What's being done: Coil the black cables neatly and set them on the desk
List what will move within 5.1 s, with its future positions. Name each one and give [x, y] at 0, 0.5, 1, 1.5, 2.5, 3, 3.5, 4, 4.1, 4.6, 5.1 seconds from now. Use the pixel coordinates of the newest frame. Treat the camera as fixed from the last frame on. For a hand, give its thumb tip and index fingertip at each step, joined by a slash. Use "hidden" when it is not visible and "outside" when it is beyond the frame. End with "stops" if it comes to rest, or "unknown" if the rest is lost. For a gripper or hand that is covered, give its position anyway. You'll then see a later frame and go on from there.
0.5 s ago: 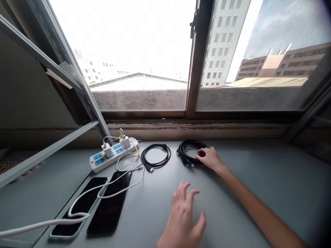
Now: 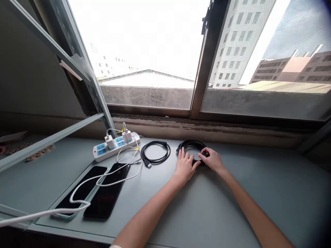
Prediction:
thin black cable coil: [155, 153] [155, 153] [155, 153] [155, 153] [152, 148] [170, 130] [163, 120] [182, 121] [184, 123] [198, 129] [186, 116]
left hand: [199, 162]/[193, 158] [199, 162]/[193, 158] [190, 156]/[183, 147] [187, 153]/[184, 146] [167, 141]/[166, 144] [179, 110]/[174, 115] [146, 94]/[152, 99] [163, 104]/[151, 102] [170, 114]/[159, 102] [164, 104]/[167, 114] [148, 91]/[155, 104]
right hand: [198, 153]/[201, 155] [203, 155]/[204, 157] [210, 149]/[207, 147] [207, 150]/[206, 148] [216, 144]/[210, 142] [180, 116]/[181, 133] [194, 109]/[186, 111] [253, 91]/[233, 91] [258, 92]/[240, 91] [288, 91]/[264, 94] [227, 101]/[212, 100]

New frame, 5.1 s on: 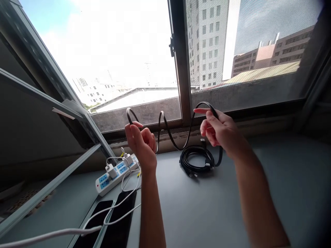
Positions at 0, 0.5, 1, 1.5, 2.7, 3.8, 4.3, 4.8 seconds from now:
thin black cable coil: [173, 134] [169, 131] [184, 125] [180, 157] [185, 144] [198, 118] [184, 125] [182, 131]
left hand: [133, 123]/[144, 131] [156, 124]/[162, 138] [167, 124]/[175, 143] [170, 130]/[177, 149] [167, 129]/[163, 146] [186, 128]/[193, 135] [166, 122]/[169, 129] [166, 124]/[166, 129]
right hand: [206, 111]/[194, 112] [178, 125]/[169, 120] [193, 113]/[183, 116] [187, 146]/[182, 147] [189, 132]/[209, 146] [214, 119]/[228, 141] [196, 119]/[206, 138] [190, 120]/[194, 116]

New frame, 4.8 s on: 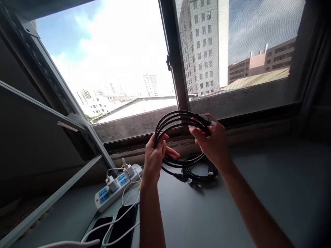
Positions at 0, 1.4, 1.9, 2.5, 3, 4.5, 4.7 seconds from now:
thin black cable coil: [182, 140] [160, 152] [164, 157] [161, 155] [163, 150] [180, 159] [180, 154]
left hand: [166, 134]/[167, 138] [144, 143]/[145, 139] [148, 143]/[148, 141] [146, 145]/[148, 143] [147, 144]/[150, 145] [167, 146]/[168, 138] [171, 143]/[169, 143]
right hand: [189, 128]/[193, 125] [180, 148]/[178, 146] [187, 149]/[187, 151] [171, 153]/[168, 151] [176, 146]/[176, 148] [187, 132]/[182, 124] [188, 129]/[184, 123]

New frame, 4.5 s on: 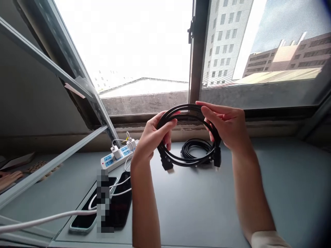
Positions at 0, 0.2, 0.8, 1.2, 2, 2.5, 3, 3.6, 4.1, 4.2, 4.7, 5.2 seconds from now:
thin black cable coil: [189, 135] [188, 132] [187, 133] [186, 135] [185, 131] [194, 115] [190, 120] [200, 133] [199, 150] stops
left hand: [179, 121]/[179, 114] [182, 119]/[178, 120] [170, 113]/[177, 110] [178, 115]/[178, 108] [179, 119]/[174, 105] [188, 118]/[180, 112] [180, 127]/[174, 125] [186, 132]/[185, 126] [189, 149]/[185, 140] [188, 151]/[184, 141] [189, 151]/[185, 141] [206, 146]/[199, 140]
right hand: [202, 110]/[197, 103] [202, 108]/[197, 103] [200, 112]/[192, 105] [197, 115]/[190, 109] [196, 119]/[188, 102] [210, 109]/[209, 94] [206, 110]/[201, 96] [210, 130]/[208, 120] [206, 144]/[205, 141] [205, 143]/[205, 142] [207, 141]/[207, 139] [215, 133]/[216, 130]

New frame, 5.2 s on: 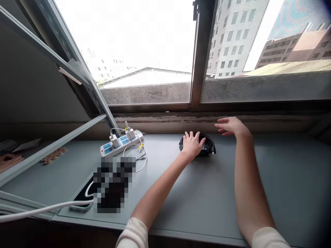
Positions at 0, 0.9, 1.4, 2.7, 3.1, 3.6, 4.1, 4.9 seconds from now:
left hand: [205, 138]/[199, 133] [180, 137]/[180, 137] [181, 143]/[181, 145] [184, 147]/[182, 145] [184, 146]/[182, 144] [197, 153]/[198, 145] [198, 153]/[199, 145] [200, 159]/[204, 161]
right hand: [215, 125]/[217, 122] [235, 94]/[229, 90] unknown

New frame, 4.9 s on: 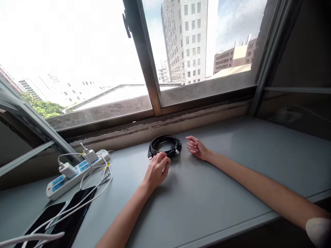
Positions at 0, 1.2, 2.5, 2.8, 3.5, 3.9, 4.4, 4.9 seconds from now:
thin black cable coil: [165, 145] [165, 145] [163, 147] [159, 157] [157, 163] [146, 160] [142, 158] [131, 154]
thick black cable coil: [165, 149] [165, 149] [163, 151] [158, 162] [156, 168] [145, 165] [141, 163] [130, 159]
left hand: [165, 163]/[170, 164] [165, 160]/[166, 155] [170, 161]/[165, 159] [173, 167]/[166, 167] [172, 170]/[165, 171] [159, 171]/[154, 170] [156, 164]/[150, 163] [140, 160]/[135, 160]

